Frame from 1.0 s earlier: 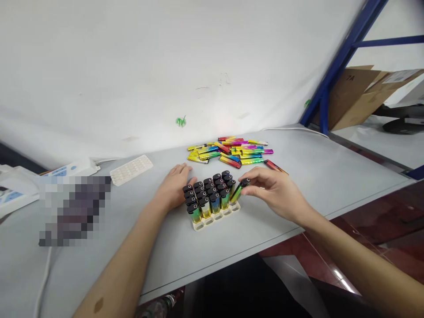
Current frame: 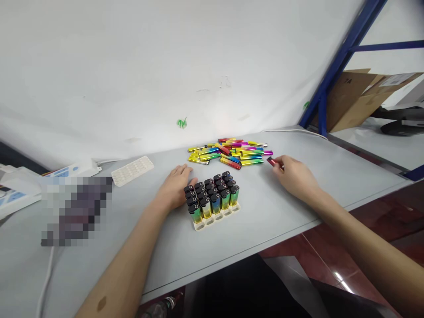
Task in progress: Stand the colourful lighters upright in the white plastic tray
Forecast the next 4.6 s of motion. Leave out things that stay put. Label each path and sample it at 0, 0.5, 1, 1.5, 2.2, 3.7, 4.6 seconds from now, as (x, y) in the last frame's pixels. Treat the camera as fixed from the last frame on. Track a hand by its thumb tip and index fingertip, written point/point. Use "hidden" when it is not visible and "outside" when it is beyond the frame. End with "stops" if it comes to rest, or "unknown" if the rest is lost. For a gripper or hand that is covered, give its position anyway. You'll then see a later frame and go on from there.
red and gold lighter: (275, 163) (230, 152) (242, 158) (240, 158) (240, 157) (197, 214) (196, 205)
right hand: (277, 165)/(275, 164) (231, 140)/(230, 152) (239, 144)/(242, 162) (238, 144)/(239, 163) (238, 144)/(237, 161) (196, 219)/(198, 210) (210, 188)/(211, 186)

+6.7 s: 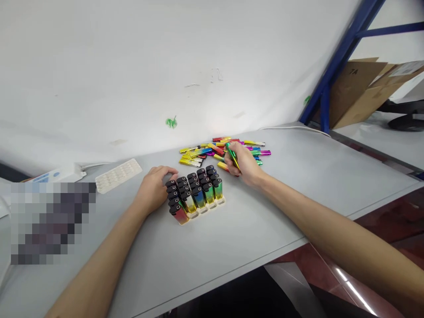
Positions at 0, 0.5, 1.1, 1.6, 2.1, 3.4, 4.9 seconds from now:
green and gold lighter: (233, 157) (230, 161) (232, 154) (232, 154) (230, 157) (230, 165) (193, 208)
left hand: (177, 176)/(177, 177) (175, 179)/(178, 177) (175, 182)/(179, 176) stops
right hand: (229, 146)/(231, 152) (221, 145)/(220, 155) (229, 145)/(235, 161) (228, 142)/(235, 161) (227, 140)/(231, 163) (224, 144)/(227, 147) (224, 157)/(231, 162)

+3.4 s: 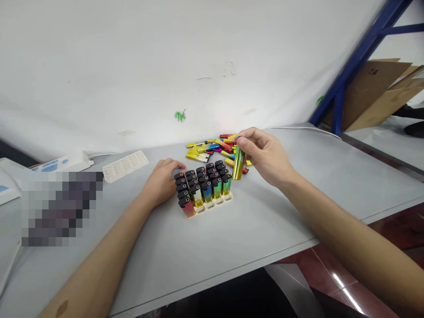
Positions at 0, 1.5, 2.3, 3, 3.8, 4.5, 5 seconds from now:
green and gold lighter: (238, 162) (199, 202) stops
red and gold lighter: (232, 164) (232, 164) (246, 146) (243, 154) (241, 158) (237, 164) (240, 164)
right hand: (237, 138)/(239, 142) (233, 154)/(240, 159) (236, 151)/(239, 150) (236, 138)/(241, 157) (237, 143)/(242, 162) (228, 144)/(233, 160) (242, 141)/(241, 148)

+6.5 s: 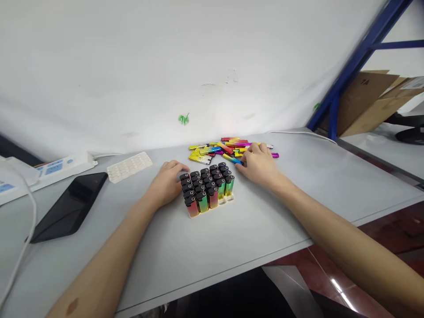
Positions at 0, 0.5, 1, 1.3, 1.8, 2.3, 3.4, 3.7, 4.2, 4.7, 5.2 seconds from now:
blue and gold lighter: (232, 159) (245, 161) (243, 157) (244, 157) (241, 160) (239, 161) (228, 186) (223, 193) stops
green and gold lighter: (262, 164) (262, 164) (262, 164) (262, 164) (262, 164) (262, 164) (262, 164) (262, 164) (252, 160) (241, 169) (240, 164)
right hand: (238, 164)/(244, 163) (235, 146)/(245, 148) (237, 142)/(240, 150) (240, 140)/(244, 164) (239, 150)/(243, 165) (237, 150)/(241, 167) (226, 188)/(227, 178) (219, 198)/(220, 186) (247, 160)/(250, 162) (238, 175)/(235, 168) (237, 169)/(237, 165)

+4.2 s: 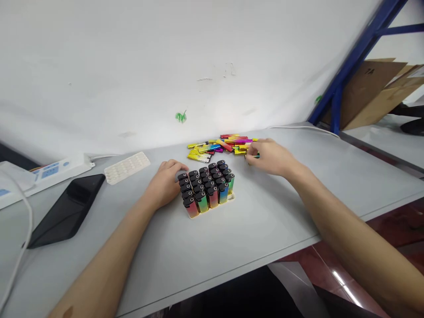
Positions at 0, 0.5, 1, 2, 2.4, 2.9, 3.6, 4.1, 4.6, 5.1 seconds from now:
green and gold lighter: (252, 157) (242, 167) (240, 162) (246, 150) (246, 155) (243, 154) (242, 155) (243, 156) (243, 168) (234, 186)
right hand: (247, 157)/(251, 160) (238, 173)/(236, 165) (237, 167)/(238, 163) (245, 131)/(242, 149) (241, 135)/(245, 161) (239, 141)/(247, 161) (238, 143)/(246, 162) (241, 137)/(235, 157) (242, 153)/(250, 161) (240, 183)/(238, 177)

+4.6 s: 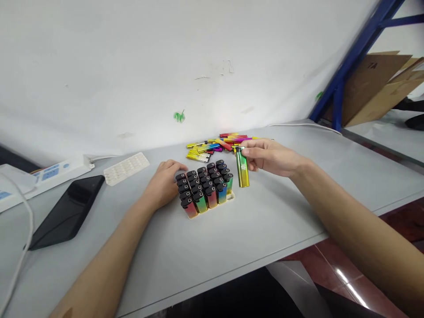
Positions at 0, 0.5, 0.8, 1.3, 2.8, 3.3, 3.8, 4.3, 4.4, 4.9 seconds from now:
white plastic tray: (211, 206) (211, 206) (211, 206) (211, 206) (166, 167) stops
white plastic tray: (127, 168) (127, 168) (127, 168) (127, 168) hidden (124, 170) (169, 194) (231, 184) stops
green and gold lighter: (242, 168) (232, 186) (231, 189) (229, 189) hidden hidden hidden hidden hidden hidden
left hand: (181, 180)/(187, 174) (181, 181)/(187, 174) (180, 181)/(187, 174) (189, 158)/(191, 158) (160, 149)/(153, 133) (135, 182)/(125, 180) (176, 209)/(162, 220) (232, 193)/(229, 192) (226, 188)/(224, 185) (198, 169)/(188, 167)
right hand: (240, 152)/(248, 160) (238, 183)/(237, 177) (237, 191)/(238, 182) (234, 185)/(234, 178) (237, 141)/(225, 159) (261, 120)/(228, 131) (267, 118)/(231, 129) (253, 125)/(238, 137) (238, 140)/(234, 144) (226, 151)/(232, 149)

